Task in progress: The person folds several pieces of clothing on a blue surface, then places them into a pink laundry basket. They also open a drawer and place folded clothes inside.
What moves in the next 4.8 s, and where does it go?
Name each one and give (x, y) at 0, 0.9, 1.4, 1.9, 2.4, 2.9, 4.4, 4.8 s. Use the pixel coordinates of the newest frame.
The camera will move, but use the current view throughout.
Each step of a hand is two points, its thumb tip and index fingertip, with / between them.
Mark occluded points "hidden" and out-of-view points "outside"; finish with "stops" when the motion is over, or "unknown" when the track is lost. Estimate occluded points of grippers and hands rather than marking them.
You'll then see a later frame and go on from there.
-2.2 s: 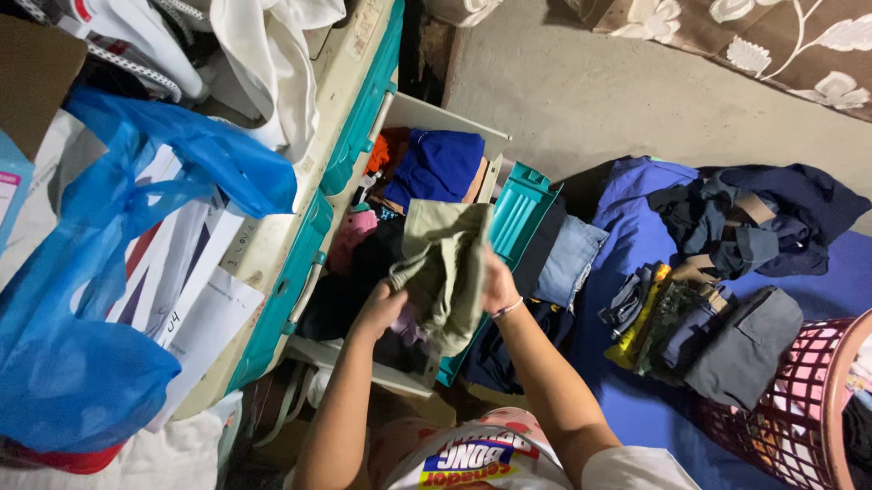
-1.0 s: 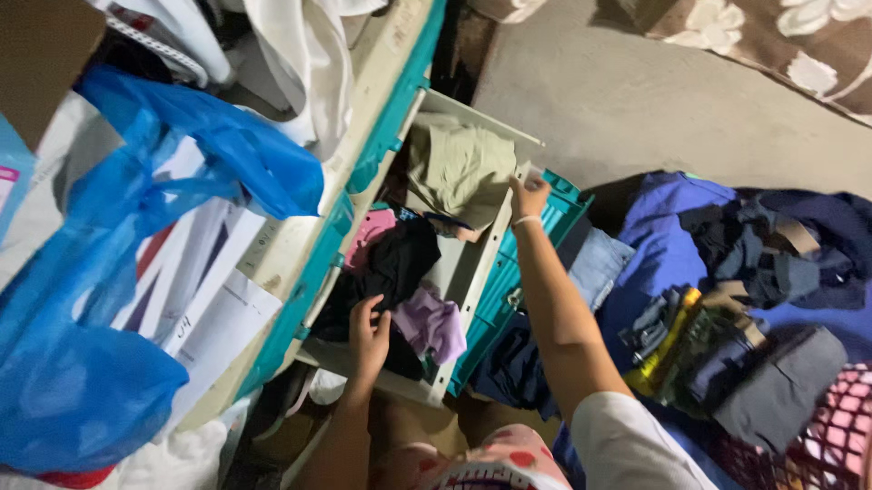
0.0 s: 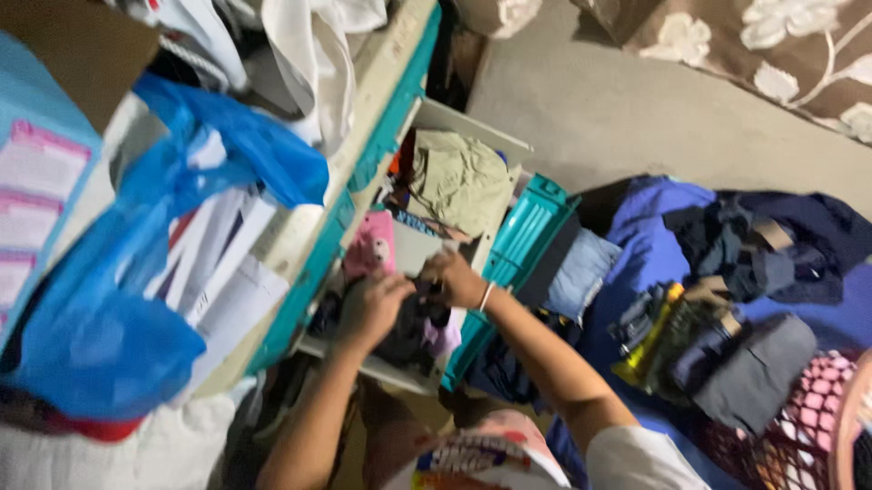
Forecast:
black shorts: (406, 313) (474, 284) (452, 351) (470, 339) (516, 361) (523, 317) (466, 164) (466, 164)
lilac shorts: (443, 333) (443, 333) (443, 333) (443, 333) (443, 333) (443, 333) (412, 329) (457, 316)
pink cartoon pouch: (372, 245) (372, 245) (372, 245) (372, 245) (372, 245) (372, 245) (393, 264) (399, 265)
left hand: (402, 294)/(411, 288) (411, 307)/(404, 273) (460, 337)/(494, 335) (415, 337)/(404, 294) (443, 325)/(440, 317) (509, 333)/(485, 310) (385, 263)/(372, 263) (392, 268)/(378, 255)
right hand: (428, 308)/(414, 281) (578, 268)/(559, 238) (464, 313)/(455, 305) (522, 384)/(504, 372) (568, 335)/(578, 317) (496, 363)/(542, 314) (418, 338)/(433, 297) (487, 301)/(484, 291)

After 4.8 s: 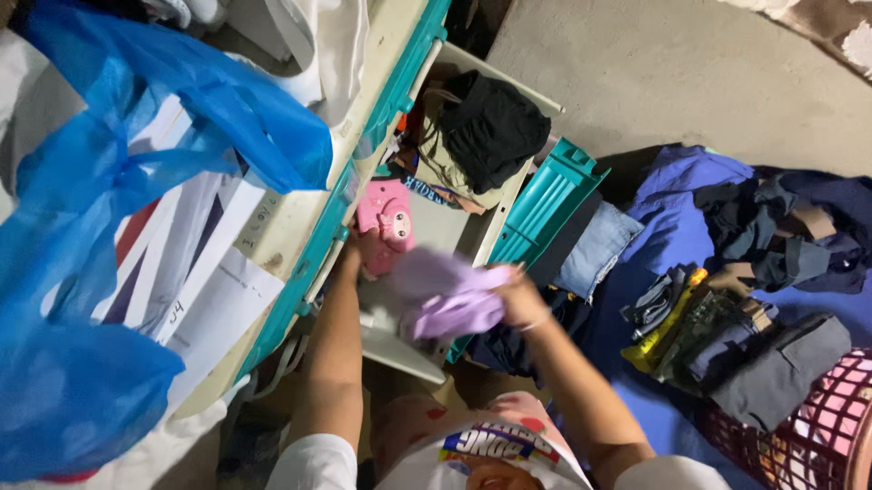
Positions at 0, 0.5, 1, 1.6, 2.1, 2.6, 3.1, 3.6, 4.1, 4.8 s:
lilac shorts: (450, 295) (529, 262) (449, 287) (454, 293) (455, 284) (475, 290) (518, 306) (843, 395) (793, 418) (583, 410)
pink cartoon pouch: (386, 225) (409, 272) (394, 288) (400, 274) stops
white and blue garment: (315, 287) (315, 287) (315, 287) (340, 275) (360, 265) (363, 280) (385, 288) (549, 333) (548, 356) (528, 291)
left hand: (377, 228)/(361, 211) (405, 268)/(401, 252) (407, 270)/(399, 244) (344, 260)/(336, 244) (350, 276)/(353, 260) (325, 256)/(347, 240) (370, 231)/(386, 242) (533, 279)/(551, 288) (559, 328)/(565, 321) (608, 331)/(592, 331)
right hand: (485, 283)/(483, 270) (549, 281)/(552, 262) (486, 287)/(485, 276) (490, 291)/(488, 280) (499, 276)/(495, 272) (514, 265)/(511, 253) (542, 306)/(545, 268) outside (842, 417)/outside (624, 383)/(610, 370)

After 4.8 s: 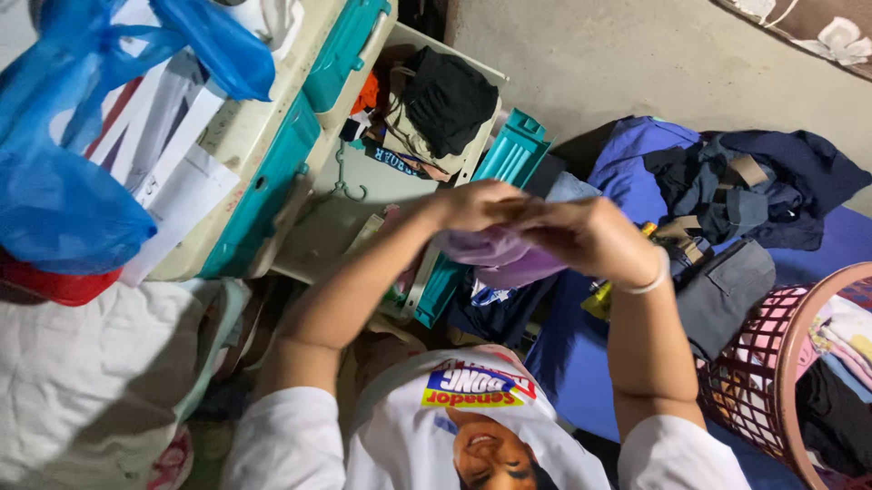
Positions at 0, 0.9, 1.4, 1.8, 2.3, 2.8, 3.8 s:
lilac shorts: (497, 252) (437, 150) (453, 180) (440, 143) (466, 73) (472, 90) (466, 97)
small green hanger: (339, 185) (339, 185) (339, 185) (339, 185) (339, 185) (349, 192) (370, 205)
left hand: (534, 218)/(528, 227) (377, 124)/(375, 125) (438, 183)/(424, 172) (399, 151)/(413, 158) (446, 92)/(433, 73) (386, 133)/(375, 122) (373, 183)/(377, 196)
right hand: (534, 240)/(521, 226) (535, 152)/(544, 144) (437, 229)/(489, 179) (459, 141)/(466, 117) (471, 117)/(495, 77) (452, 97)/(465, 69) (416, 233)/(414, 201)

